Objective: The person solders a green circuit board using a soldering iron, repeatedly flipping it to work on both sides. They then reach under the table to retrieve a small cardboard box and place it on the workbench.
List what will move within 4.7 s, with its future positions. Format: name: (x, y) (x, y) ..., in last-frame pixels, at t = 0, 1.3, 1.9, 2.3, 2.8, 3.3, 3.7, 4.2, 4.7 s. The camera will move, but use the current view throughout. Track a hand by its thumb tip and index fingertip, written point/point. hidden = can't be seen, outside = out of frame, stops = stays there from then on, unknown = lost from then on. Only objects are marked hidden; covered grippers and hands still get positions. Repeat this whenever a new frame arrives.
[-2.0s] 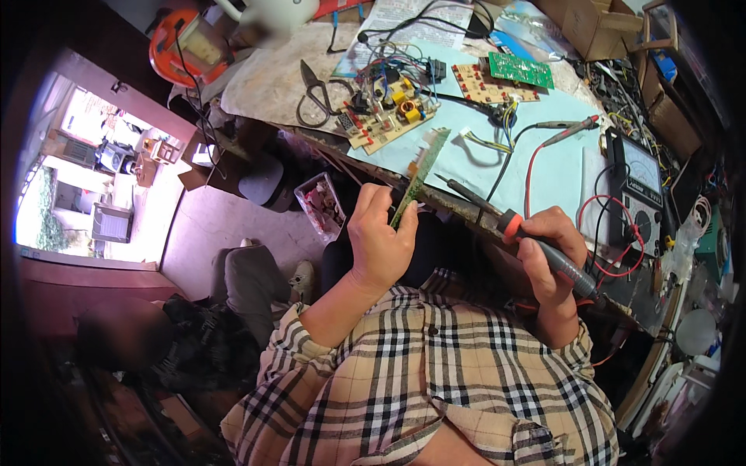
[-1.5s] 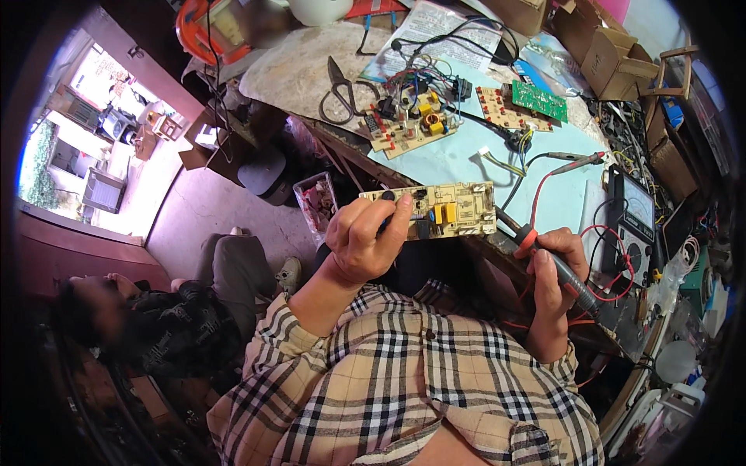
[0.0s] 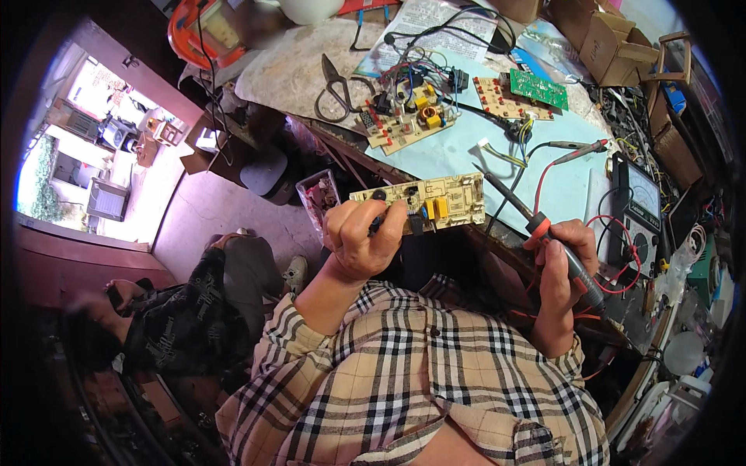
green and beige circuit board: (420, 205) (419, 206) (429, 211) (412, 183) (427, 187) stops
gray and orange soldering iron: (544, 232) (542, 232) (541, 231) (541, 231) (522, 239) (517, 241) stops
left hand: (388, 220)/(403, 204) (389, 218)/(407, 204) (399, 215)/(409, 198) (422, 215)/(417, 195) (438, 214)/(434, 202) stops
right hand: (553, 242)/(554, 230) (551, 243)/(552, 229) (551, 243)/(552, 229) (550, 242)/(551, 229) (526, 252)/(529, 238) (519, 253)/(524, 240) (513, 256)/(520, 243) stops

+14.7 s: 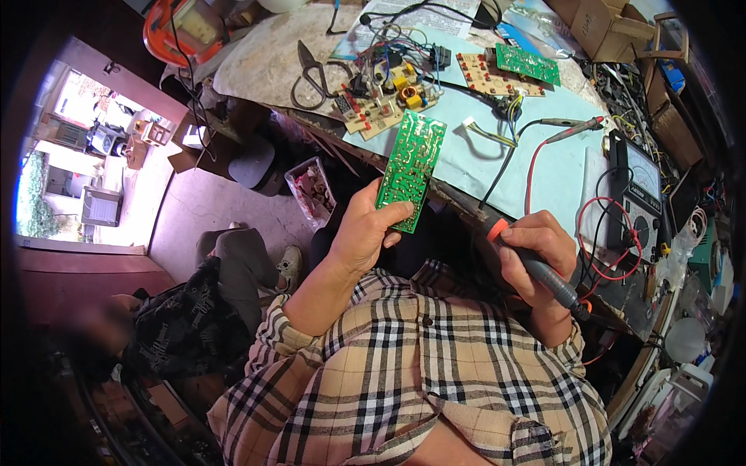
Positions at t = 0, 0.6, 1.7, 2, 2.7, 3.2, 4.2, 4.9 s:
green and beige circuit board: (411, 172) (411, 172) (409, 163) (410, 156) (401, 162) stops
gray and orange soldering iron: (505, 235) (506, 236) (520, 230) (531, 224) (543, 218) stops
right hand: (504, 249)/(508, 234) (504, 250)/(510, 233) (524, 242)/(529, 229) (537, 235)/(540, 223) (550, 230)/(554, 217) (550, 230)/(553, 217) (550, 237)/(553, 222) (550, 238)/(553, 223)

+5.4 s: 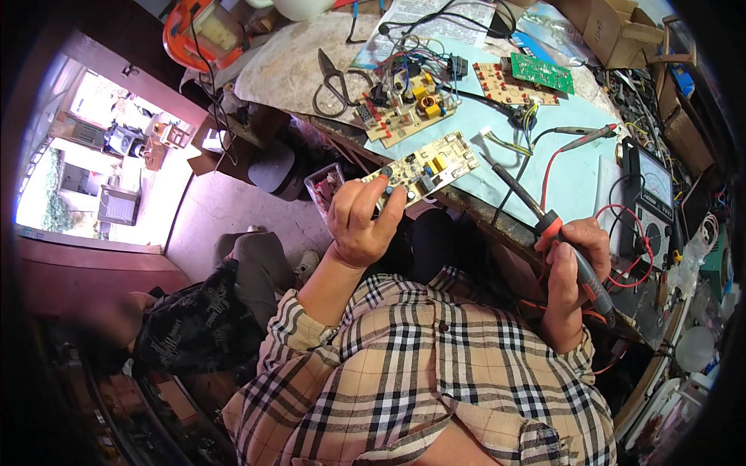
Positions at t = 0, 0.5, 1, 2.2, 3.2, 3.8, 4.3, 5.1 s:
green and beige circuit board: (422, 174) (413, 146) (435, 150) (444, 150) stops
gray and orange soldering iron: (554, 231) (562, 235) (539, 230) (510, 236) (511, 236) (514, 239) (510, 241) (517, 237)
left hand: (385, 200)/(402, 190) (388, 180)/(380, 173) (419, 180)/(421, 173) (426, 187)/(418, 172) (414, 181)/(410, 166) stops
right hand: (563, 246)/(565, 230) (571, 245)/(574, 231) (546, 247)/(551, 231) (506, 257)/(510, 235) (507, 256)/(511, 235) (512, 258)/(515, 237) (507, 259)/(511, 238) (516, 254)/(521, 236)

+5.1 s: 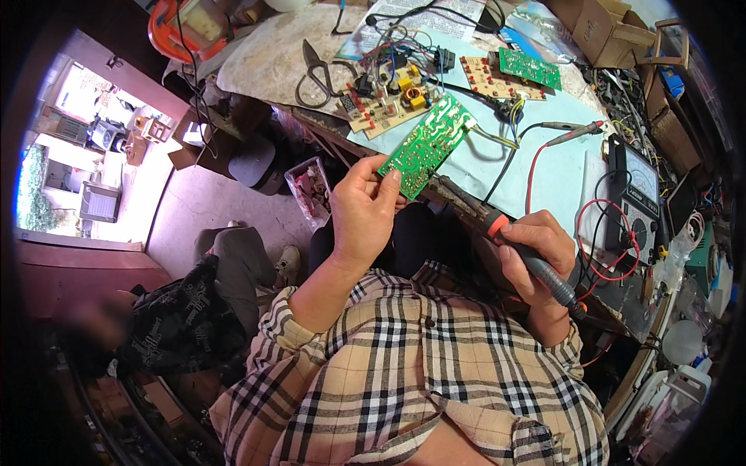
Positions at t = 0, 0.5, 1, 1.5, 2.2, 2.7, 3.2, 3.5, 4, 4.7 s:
green and beige circuit board: (427, 147) (428, 146) (427, 146) (426, 148) (427, 147) (427, 147) (426, 146) (426, 146) (425, 146) (415, 158)
gray and orange soldering iron: (504, 231) (500, 229) (498, 232) (498, 233) (502, 235) (500, 235) (496, 230) (496, 230) (509, 220) (507, 216)
left hand: (396, 172)/(395, 163) (396, 173)/(394, 164) (395, 172)/(394, 163) (394, 172)/(393, 163) (395, 172)/(393, 163) (395, 172)/(391, 163) (394, 173)/(388, 162) (394, 173)/(389, 161) (393, 174)/(388, 162) (382, 186)/(381, 175)
right hand: (502, 247)/(508, 229) (499, 249)/(504, 229) (495, 250)/(498, 232) (495, 252)/(498, 234) (503, 251)/(506, 232) (499, 253)/(504, 232) (496, 252)/(503, 230) (495, 252)/(502, 229) (508, 238)/(518, 220) (507, 233)/(516, 215)

